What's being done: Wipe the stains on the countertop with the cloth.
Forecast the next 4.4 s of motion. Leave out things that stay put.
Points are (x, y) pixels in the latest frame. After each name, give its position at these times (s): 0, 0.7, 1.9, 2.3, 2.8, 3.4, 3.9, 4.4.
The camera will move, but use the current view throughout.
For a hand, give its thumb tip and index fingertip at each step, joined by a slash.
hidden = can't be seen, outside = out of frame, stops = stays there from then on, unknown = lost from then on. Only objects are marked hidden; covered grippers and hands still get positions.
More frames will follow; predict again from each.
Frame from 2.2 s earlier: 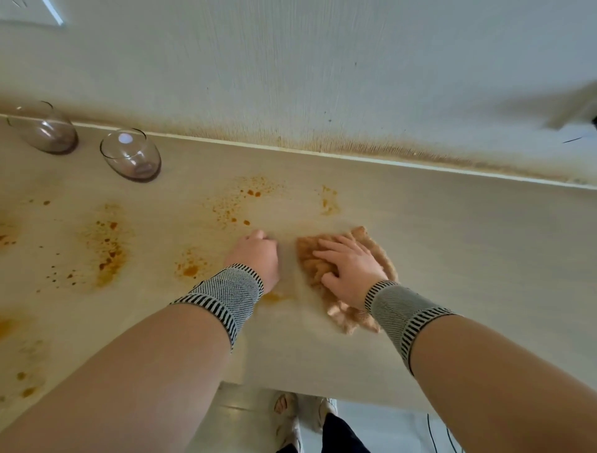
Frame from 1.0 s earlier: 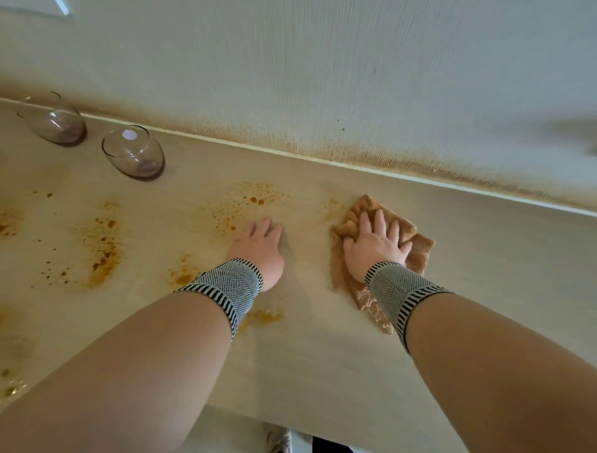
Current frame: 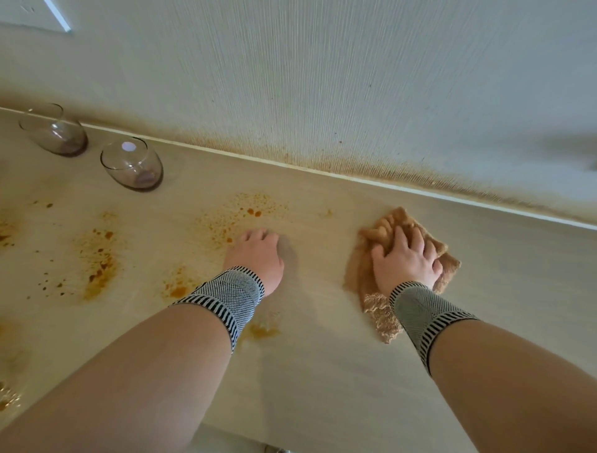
orange-brown cloth: (403, 266) (327, 234) (368, 229) (315, 218) (300, 211) (291, 209) (327, 215) (304, 211)
left hand: (278, 253)/(273, 232) (335, 232)/(331, 203) (368, 195)/(348, 182) (303, 192)/(301, 175) (288, 184)/(291, 166) (281, 183)/(279, 163) (318, 190)/(312, 169) (291, 187)/(283, 165)
right hand: (378, 245)/(398, 227) (391, 238)/(394, 224) (389, 198)/(396, 193) (321, 197)/(318, 180) (297, 189)/(298, 165) (290, 186)/(293, 166) (328, 195)/(331, 175) (302, 191)/(307, 172)

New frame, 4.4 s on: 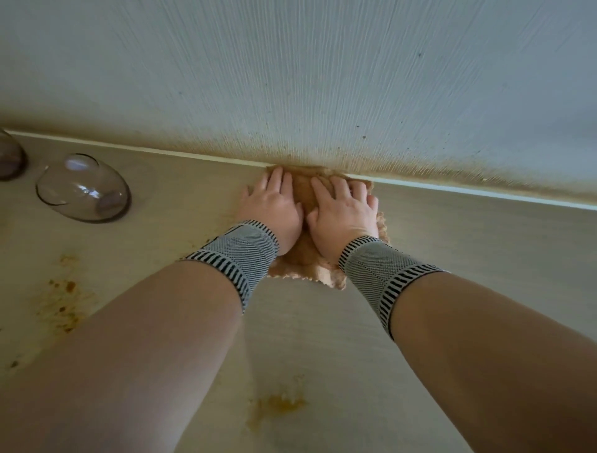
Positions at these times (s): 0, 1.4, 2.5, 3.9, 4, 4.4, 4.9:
orange-brown cloth: (317, 226) (407, 242) (418, 239) (472, 244) (498, 247) outside outside
left hand: (299, 198)/(285, 167) (399, 211)/(386, 181) (411, 212)/(394, 182) (472, 222)/(461, 193) (498, 224)/(487, 196) outside/(591, 210) outside
right hand: (313, 203)/(316, 175) (410, 223)/(423, 189) (427, 218)/(432, 186) (492, 224)/(486, 192) (519, 228)/(511, 195) outside outside

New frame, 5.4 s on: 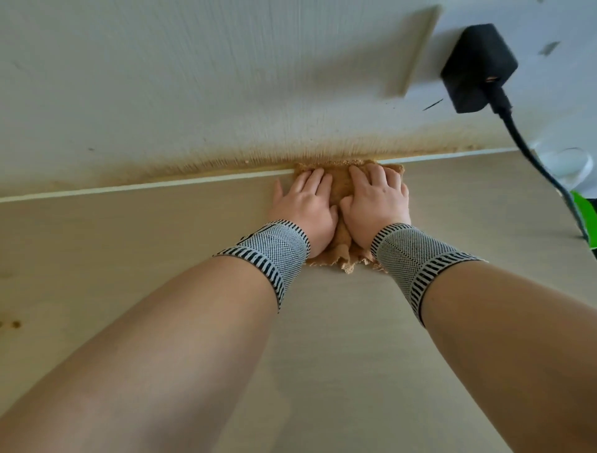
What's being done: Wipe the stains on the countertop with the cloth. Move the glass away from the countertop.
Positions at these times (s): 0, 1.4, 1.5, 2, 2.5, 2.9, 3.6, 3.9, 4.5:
orange-brown cloth: (345, 215) (165, 286) (161, 291) (178, 301) (199, 300) (135, 337) (119, 378) stops
left hand: (335, 198)/(327, 170) (86, 298)/(103, 261) (76, 305)/(100, 269) (1, 362)/(29, 314) (7, 368)/(35, 314) (53, 379)/(74, 322) outside outside outside
right hand: (348, 195)/(353, 170) (114, 289)/(125, 249) (94, 305)/(102, 257) (95, 323)/(118, 280) (117, 327)/(151, 280) (103, 371)/(94, 320) outside outside outside

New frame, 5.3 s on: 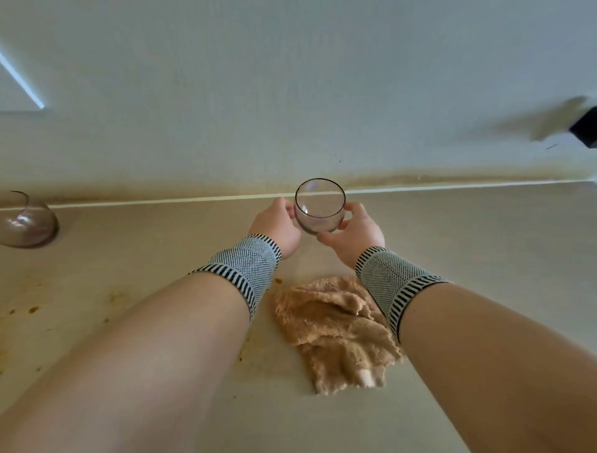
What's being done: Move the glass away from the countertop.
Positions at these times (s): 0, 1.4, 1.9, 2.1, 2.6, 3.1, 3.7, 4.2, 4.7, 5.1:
tinted glass with white sticker: (320, 206) (399, 194) stops
tinted glass: (24, 220) (24, 220) (24, 220) (24, 220) (24, 220) (72, 211) (318, 199) (345, 196) (350, 194) (350, 196)
left hand: (290, 224)/(292, 204) (345, 222)/(330, 182) (188, 251)/(164, 210) (83, 269)/(57, 227) outside (47, 239)/(48, 212) (302, 224)/(296, 194) (331, 217)/(326, 190) (332, 221)/(325, 188) (322, 228)/(315, 191)
right hand: (317, 232)/(341, 205) (376, 227)/(387, 228) (220, 236)/(224, 195) (135, 248)/(147, 206) (51, 239)/(76, 200) (93, 236)/(109, 198) (332, 227)/(343, 191) (356, 226)/(369, 191) (360, 224)/(376, 191) (368, 229)/(375, 210)

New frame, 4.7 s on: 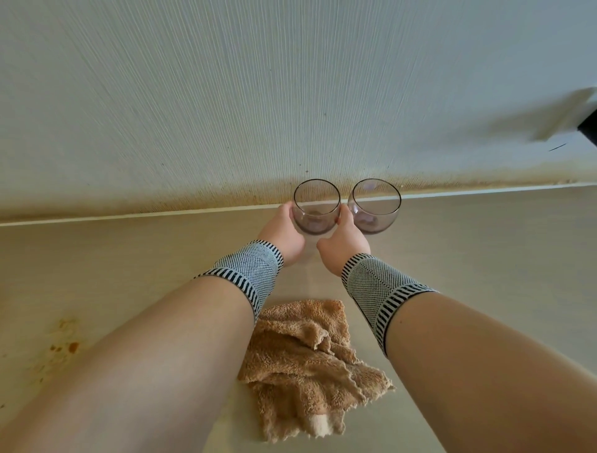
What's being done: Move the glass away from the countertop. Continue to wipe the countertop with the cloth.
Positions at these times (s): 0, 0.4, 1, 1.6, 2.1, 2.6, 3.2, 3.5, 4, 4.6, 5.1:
orange-brown cloth: (310, 367) (310, 367) (299, 338) (356, 342) (346, 345) (343, 353) (383, 358) (294, 373) (296, 376) (295, 382) (309, 394)
left hand: (295, 238)/(290, 200) (283, 246)/(278, 204) (244, 328)/(244, 295) (234, 391)/(227, 337) (225, 388)/(226, 341) (225, 390)/(228, 340) (221, 397)/(226, 345) (221, 422)/(224, 373) (221, 424)/(224, 372) (219, 422)/(224, 372) outside/(221, 400)
right hand: (326, 241)/(346, 202) (332, 247)/(345, 223) (277, 343)/(277, 301) (304, 354)/(323, 312) (294, 354)/(299, 313) (284, 380)/(303, 324) (327, 368)/(373, 329) (226, 420)/(240, 359) (237, 418)/(240, 366) (236, 430)/(236, 376) outside/(263, 391)

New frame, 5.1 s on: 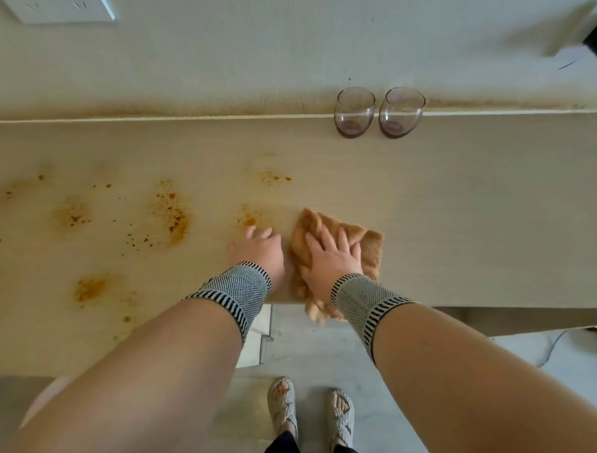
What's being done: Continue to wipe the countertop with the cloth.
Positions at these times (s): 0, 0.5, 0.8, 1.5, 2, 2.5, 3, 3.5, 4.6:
orange-brown cloth: (336, 262) (365, 267) (359, 278) (383, 279) (325, 281) (244, 294) (268, 283) (297, 281) (295, 256)
left hand: (276, 262)/(278, 234) (283, 282)/(279, 248) (277, 283)/(277, 247) (241, 290)/(242, 259) (226, 290)/(233, 259) (185, 302)/(201, 265) (162, 307)/(176, 266) (170, 304)/(179, 266) (194, 269)/(204, 251)
right hand: (301, 258)/(309, 227) (326, 264)/(347, 230) (326, 283)/(334, 241) (346, 270)/(378, 246) (305, 287)/(307, 247) (219, 328)/(208, 269) (229, 317)/(250, 255) (261, 276)/(300, 249) (262, 253)/(296, 220)

